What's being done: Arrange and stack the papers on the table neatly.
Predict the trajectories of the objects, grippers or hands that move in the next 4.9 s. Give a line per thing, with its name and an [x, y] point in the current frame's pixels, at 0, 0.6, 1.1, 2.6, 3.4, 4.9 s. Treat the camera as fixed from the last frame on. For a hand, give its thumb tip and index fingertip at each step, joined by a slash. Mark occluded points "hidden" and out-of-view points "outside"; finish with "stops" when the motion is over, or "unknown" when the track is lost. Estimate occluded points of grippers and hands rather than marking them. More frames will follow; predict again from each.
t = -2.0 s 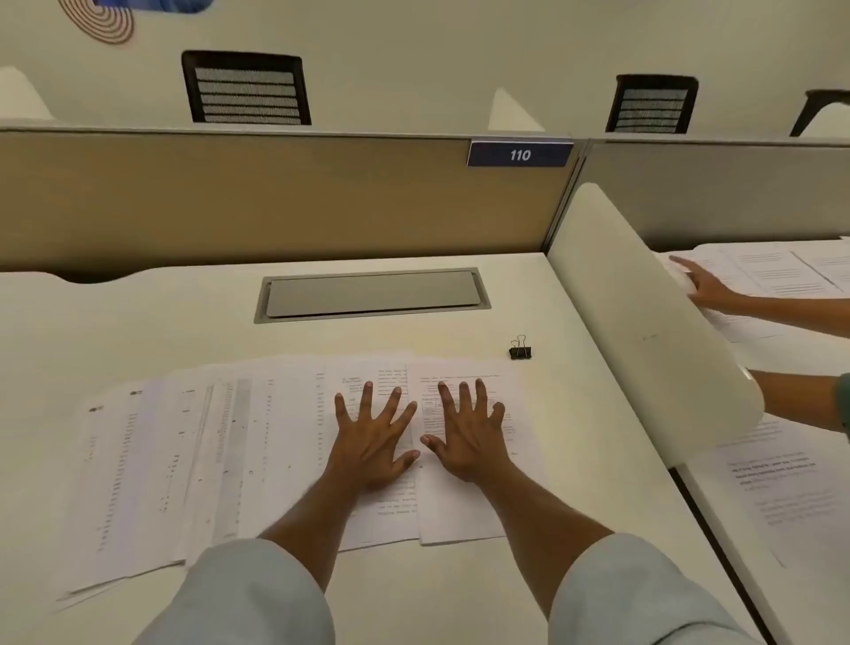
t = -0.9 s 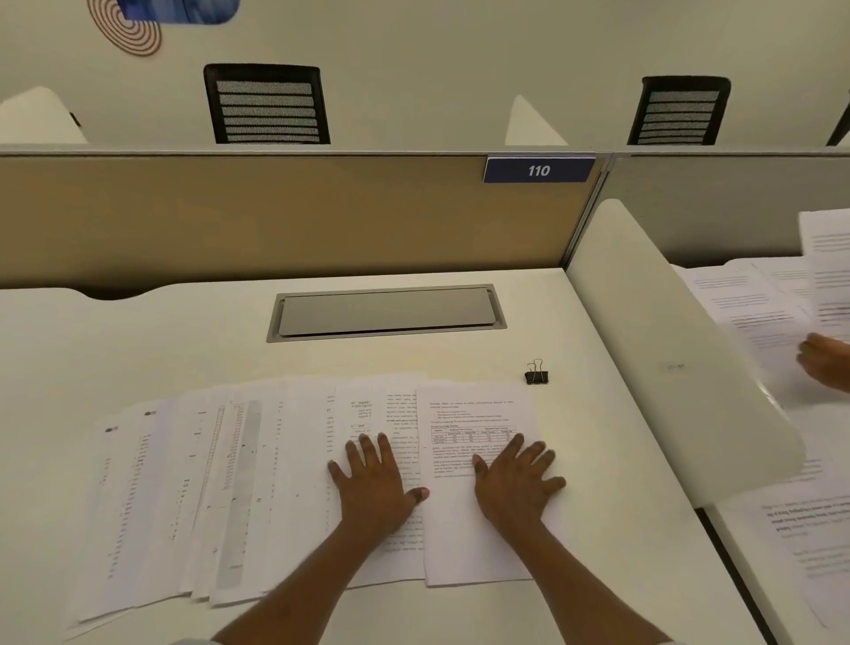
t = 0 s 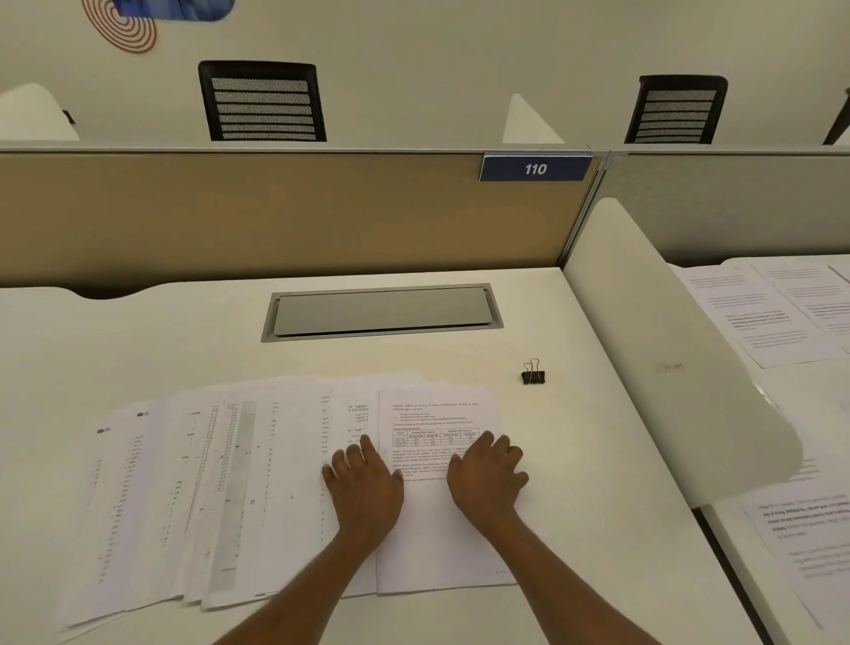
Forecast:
stack of printed white papers: [441, 485] [421, 481] [397, 483] [379, 487] [352, 496] [290, 499]
left hand: [397, 473]/[359, 443] [402, 464]/[364, 452] [383, 447]/[318, 451] [338, 458]/[288, 456] [320, 458]/[277, 443] [264, 465]/[205, 469]
right hand: [458, 458]/[484, 448] [435, 458]/[467, 450] [415, 452]/[460, 440] [410, 450]/[426, 449] [392, 444]/[416, 434] [344, 455]/[345, 448]

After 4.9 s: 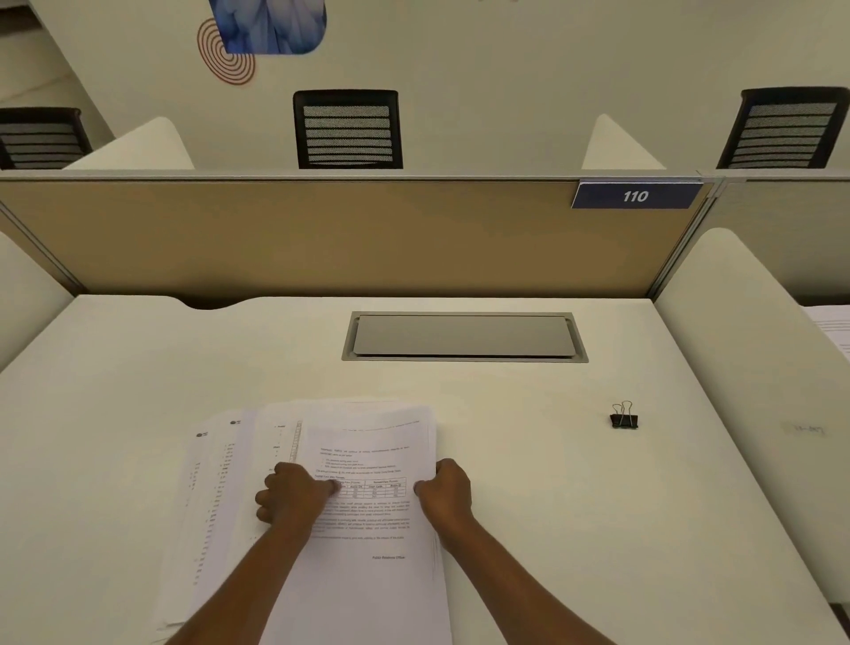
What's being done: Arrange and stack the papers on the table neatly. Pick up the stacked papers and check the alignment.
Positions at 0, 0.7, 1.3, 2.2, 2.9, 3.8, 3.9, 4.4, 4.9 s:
stack of printed white papers: [367, 525] [373, 522] [400, 500] [459, 448] [464, 441] [460, 439] [459, 439] [455, 428] [459, 429]
left hand: [342, 486]/[288, 483] [350, 507]/[345, 466] [358, 492]/[361, 457] [396, 389]/[395, 383] [390, 338]/[386, 347] [423, 390]/[416, 367] [424, 394]/[414, 370] [425, 420]/[411, 396] [421, 425]/[410, 408]
right hand: [423, 488]/[424, 480] [432, 490]/[421, 474] [443, 469]/[446, 443] [520, 431]/[533, 405] [557, 366]/[536, 371] [510, 422]/[515, 375] [504, 424]/[505, 398] [506, 420]/[515, 421] [503, 444]/[509, 436]

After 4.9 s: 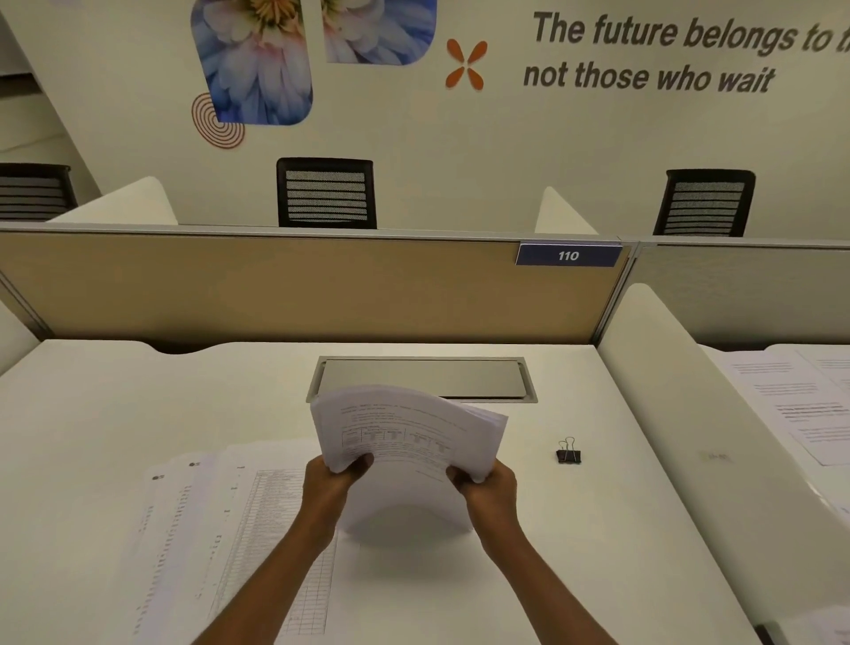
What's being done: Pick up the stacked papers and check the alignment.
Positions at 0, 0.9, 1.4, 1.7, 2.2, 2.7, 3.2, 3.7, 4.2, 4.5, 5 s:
stack of printed white papers: [408, 461] [410, 455] [404, 448] [402, 448] [355, 535] [332, 549] [314, 552] [301, 543] [294, 545] [282, 528] [290, 529]
left hand: [373, 458]/[364, 442] [365, 417]/[357, 412] [369, 447]/[358, 434] [362, 446]/[354, 432] [314, 519]/[310, 510] [293, 530]/[273, 519] [279, 527]/[261, 510] [266, 514]/[258, 508] [266, 526]/[268, 501] [245, 515]/[255, 490] [250, 495]/[248, 495]
right hand: [449, 475]/[453, 466] [442, 474]/[446, 458] [440, 459]/[445, 455] [437, 453]/[440, 441] [389, 526]/[398, 509] [366, 536]/[375, 520] [358, 530]/[361, 528] [348, 526]/[349, 516] [339, 527]/[349, 514] [324, 514]/[349, 490] [326, 517]/[328, 492]

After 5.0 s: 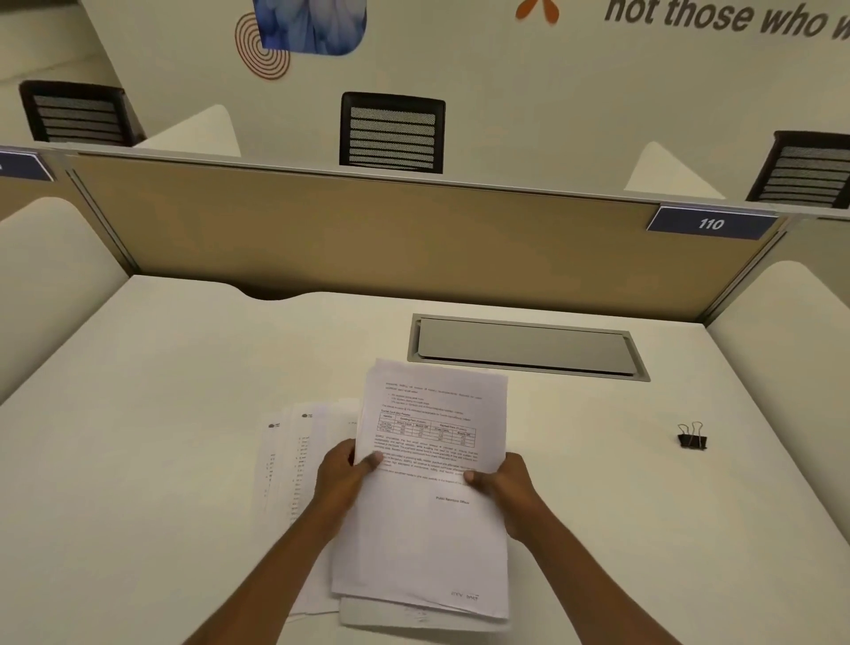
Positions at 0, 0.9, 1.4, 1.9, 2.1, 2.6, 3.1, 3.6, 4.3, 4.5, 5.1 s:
stack of printed white papers: [425, 492] [410, 503] [396, 505] [388, 504] [386, 503] [387, 494] [378, 495] [378, 507] [368, 509] [369, 505] [434, 431]
left hand: [382, 454]/[380, 454] [341, 468]/[331, 466] [339, 469]/[322, 463] [341, 472]/[310, 465] [351, 473]/[336, 465] [363, 477]/[356, 443] [356, 474]/[350, 441] [338, 465]/[324, 459] [337, 476]/[308, 453] [346, 486]/[345, 466] [401, 431]/[396, 398]
right hand: [462, 484]/[459, 458] [456, 483]/[454, 479] [437, 486]/[435, 466] [431, 484]/[437, 463] [429, 484]/[436, 462] [428, 480]/[433, 448] [420, 476]/[422, 449] [423, 484]/[420, 456] [414, 485]/[422, 455] [406, 482]/[421, 453] [469, 433]/[483, 410]

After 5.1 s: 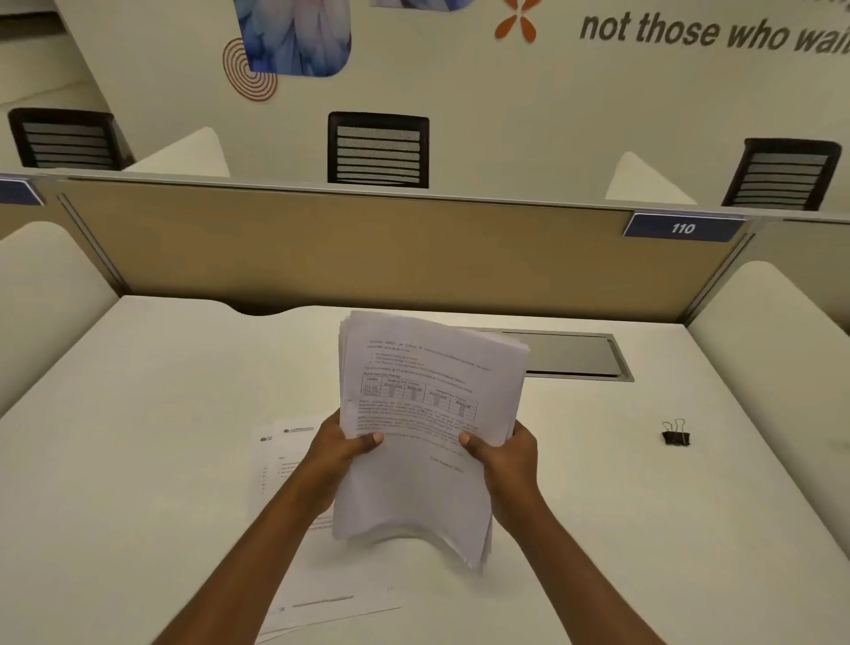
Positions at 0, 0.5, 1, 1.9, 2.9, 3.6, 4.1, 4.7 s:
stack of printed white papers: [422, 436] [461, 442] [457, 443] [462, 454] [463, 445] [465, 436] [460, 457] [442, 510]
left hand: [390, 437]/[384, 406] [427, 445]/[421, 421] [427, 453]/[424, 423] [389, 376]/[392, 375] [436, 438]/[425, 409] [432, 420]/[420, 414] [427, 429]/[409, 428] [385, 477]/[387, 484]
right hand: [456, 436]/[469, 413] [501, 454]/[515, 424] [497, 460]/[503, 434] [495, 476]/[506, 449] [497, 473]/[504, 451] [492, 452]/[505, 436] [494, 451]/[500, 429] [478, 495]/[477, 470]

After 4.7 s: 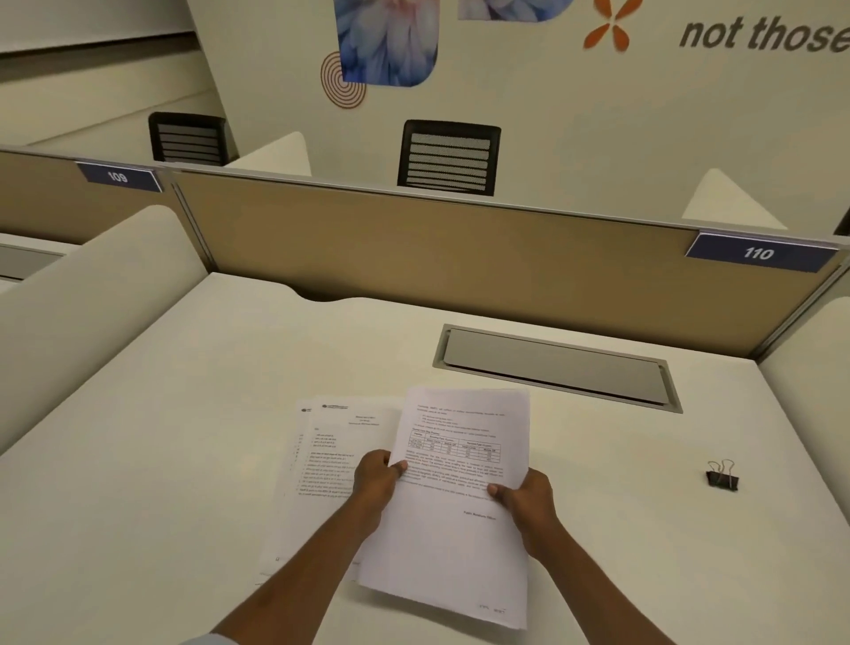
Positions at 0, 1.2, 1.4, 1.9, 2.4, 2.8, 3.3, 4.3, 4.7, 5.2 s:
stack of printed white papers: [452, 503] [396, 496] [393, 497] [384, 495] [364, 475] [350, 481] [347, 474] [448, 417] [495, 429] [510, 439]
left hand: [402, 462]/[404, 468] [345, 456]/[339, 463] [344, 462]/[337, 466] [362, 471]/[360, 452] [332, 460]/[322, 445] [314, 461]/[306, 450] [326, 468]/[321, 448] [411, 413]/[416, 389] [465, 421]/[460, 396] [460, 338]/[447, 346]
right hand: [488, 496]/[491, 472] [432, 481]/[438, 462] [432, 487]/[436, 478] [430, 485]/[444, 484] [404, 461]/[406, 450] [398, 461]/[399, 456] [386, 460]/[393, 441] [487, 412]/[490, 400] [531, 447]/[542, 448] [537, 464]/[550, 439]

